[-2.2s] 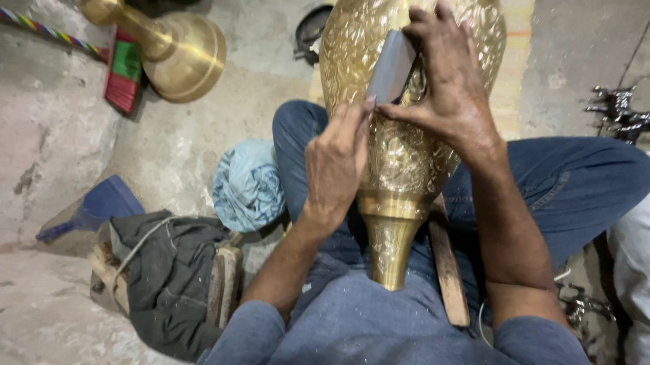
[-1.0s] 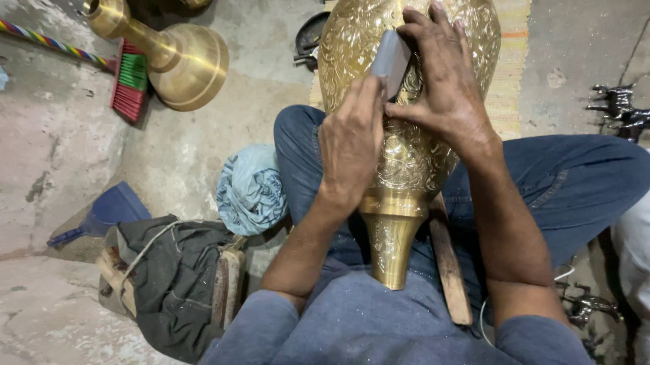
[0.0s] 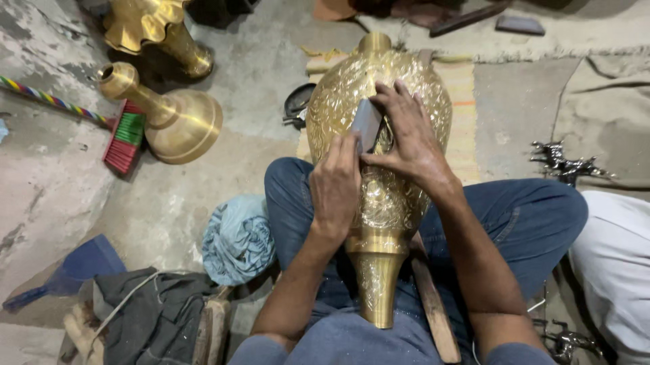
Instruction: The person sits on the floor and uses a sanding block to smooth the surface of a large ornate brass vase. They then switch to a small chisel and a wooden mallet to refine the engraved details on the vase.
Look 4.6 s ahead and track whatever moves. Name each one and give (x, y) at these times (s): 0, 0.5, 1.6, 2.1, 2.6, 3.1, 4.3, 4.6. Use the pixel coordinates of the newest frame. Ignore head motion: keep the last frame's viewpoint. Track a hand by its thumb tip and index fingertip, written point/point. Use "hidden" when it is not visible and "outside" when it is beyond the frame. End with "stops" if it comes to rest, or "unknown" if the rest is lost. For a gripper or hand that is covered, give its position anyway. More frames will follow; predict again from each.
right hand: (358, 164)/(373, 96) (356, 169)/(371, 100) (369, 165)/(380, 95) (395, 144)/(416, 110) (367, 163)/(376, 101) (367, 161)/(372, 102) stops

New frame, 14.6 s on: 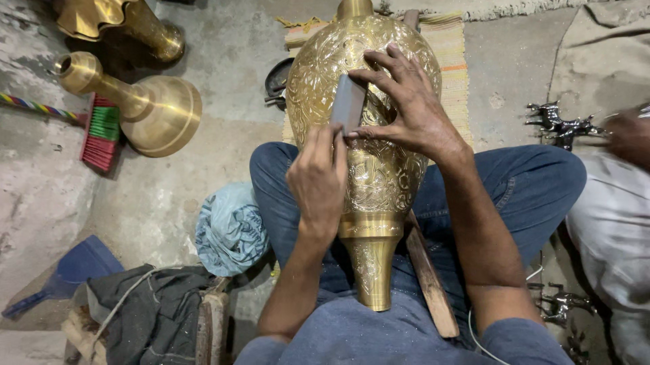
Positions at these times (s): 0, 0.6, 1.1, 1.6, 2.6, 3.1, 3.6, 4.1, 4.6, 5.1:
grey sanding block: (348, 103) (349, 103) (346, 105) (348, 103) (349, 104) (348, 105) (351, 102) (357, 102) (339, 118) (248, 200)
left hand: (339, 132)/(335, 121) (340, 131)/(338, 123) (339, 134)/(332, 123) (339, 133)/(336, 122) (342, 131)/(341, 122) (341, 137)/(337, 127) (346, 129)/(341, 120) (350, 97)/(344, 86) (344, 140)/(316, 124) (259, 197)/(241, 203)
right hand: (354, 145)/(355, 77) (354, 143)/(354, 76) (353, 144)/(354, 75) (354, 145)/(354, 75) (357, 146)/(356, 77) (355, 146)/(356, 77) (357, 145)/(356, 78) (357, 144)/(358, 75) (421, 133)/(435, 91) (418, 239)/(431, 211)

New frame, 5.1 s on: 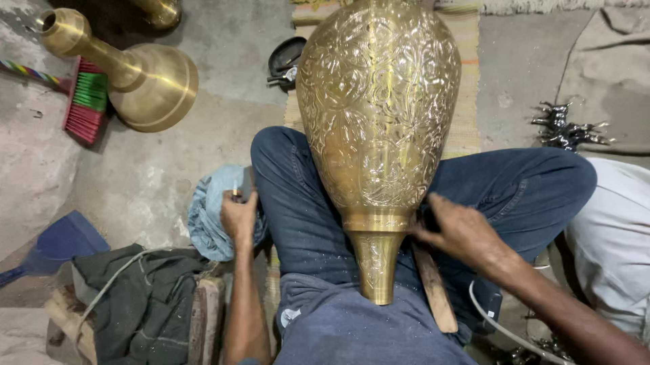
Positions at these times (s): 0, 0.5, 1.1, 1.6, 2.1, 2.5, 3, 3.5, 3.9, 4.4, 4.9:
small dark metal chisel: hidden hidden (331, 160) (358, 119) (356, 112) (353, 110) (342, 107) (389, 115) (377, 102) (396, 116) (397, 116)
wooden mallet stick: (433, 276) (475, 265) (481, 159) (466, 151) (456, 142) (452, 125) (447, 120) (445, 114) (451, 97) stops
left hand: (258, 182)/(239, 187) (255, 187)/(255, 179) (343, 161)/(340, 141) (365, 139)/(358, 116) (364, 127)/(353, 104) (357, 123)/(350, 100) (348, 117)/(341, 95) (391, 129)/(389, 103) (385, 117)/(380, 89) (392, 128)/(391, 102) (391, 126)/(392, 99)
right hand: (418, 234)/(432, 206) (442, 234)/(454, 193) (471, 163)/(497, 127) (453, 167)/(471, 138) (447, 167)/(467, 145) (452, 150)/(476, 113) (464, 134)/(472, 108) (465, 140)/(469, 104) (471, 120)/(477, 92) (472, 114)/(471, 89) (477, 107)/(480, 88)

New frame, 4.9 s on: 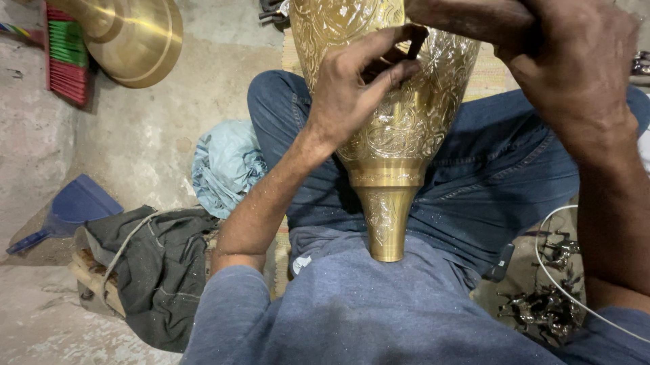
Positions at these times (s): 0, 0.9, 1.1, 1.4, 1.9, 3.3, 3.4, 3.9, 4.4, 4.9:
small dark metal chisel: (412, 53) (412, 77) (414, 76) (414, 74) (412, 73) (409, 81) (403, 80) (314, 111) (356, 109) (355, 107)
wooden mallet stick: (485, 18) (487, 38) (492, 37) (496, 30) (497, 29) (478, 56) (484, 54) (491, 61) (495, 88) (491, 99)
large engraved brass vase: (386, 71) (386, 71) (386, 71) (386, 71) (386, 71) (386, 71) (386, 71) (381, 87) (384, 104) (391, 107)
left hand: (405, 67)/(406, 32) (406, 98)/(407, 63) (407, 96)/(409, 62) (405, 95)/(404, 59) (407, 93)/(411, 57) (402, 97)/(404, 64) (392, 92)/(395, 63) (318, 114)/(306, 95) (366, 120)/(353, 98) (365, 116)/(352, 94)
right hand: (512, 35)/(519, 8) (501, 58)/(521, 35) (507, 65)/(519, 46) (504, 62)/(525, 42) (509, 54)/(527, 35) (506, 66)/(521, 49) (519, 63)/(531, 47) (475, 92)/(495, 75) (470, 81)/(485, 88) (478, 76)/(499, 73)

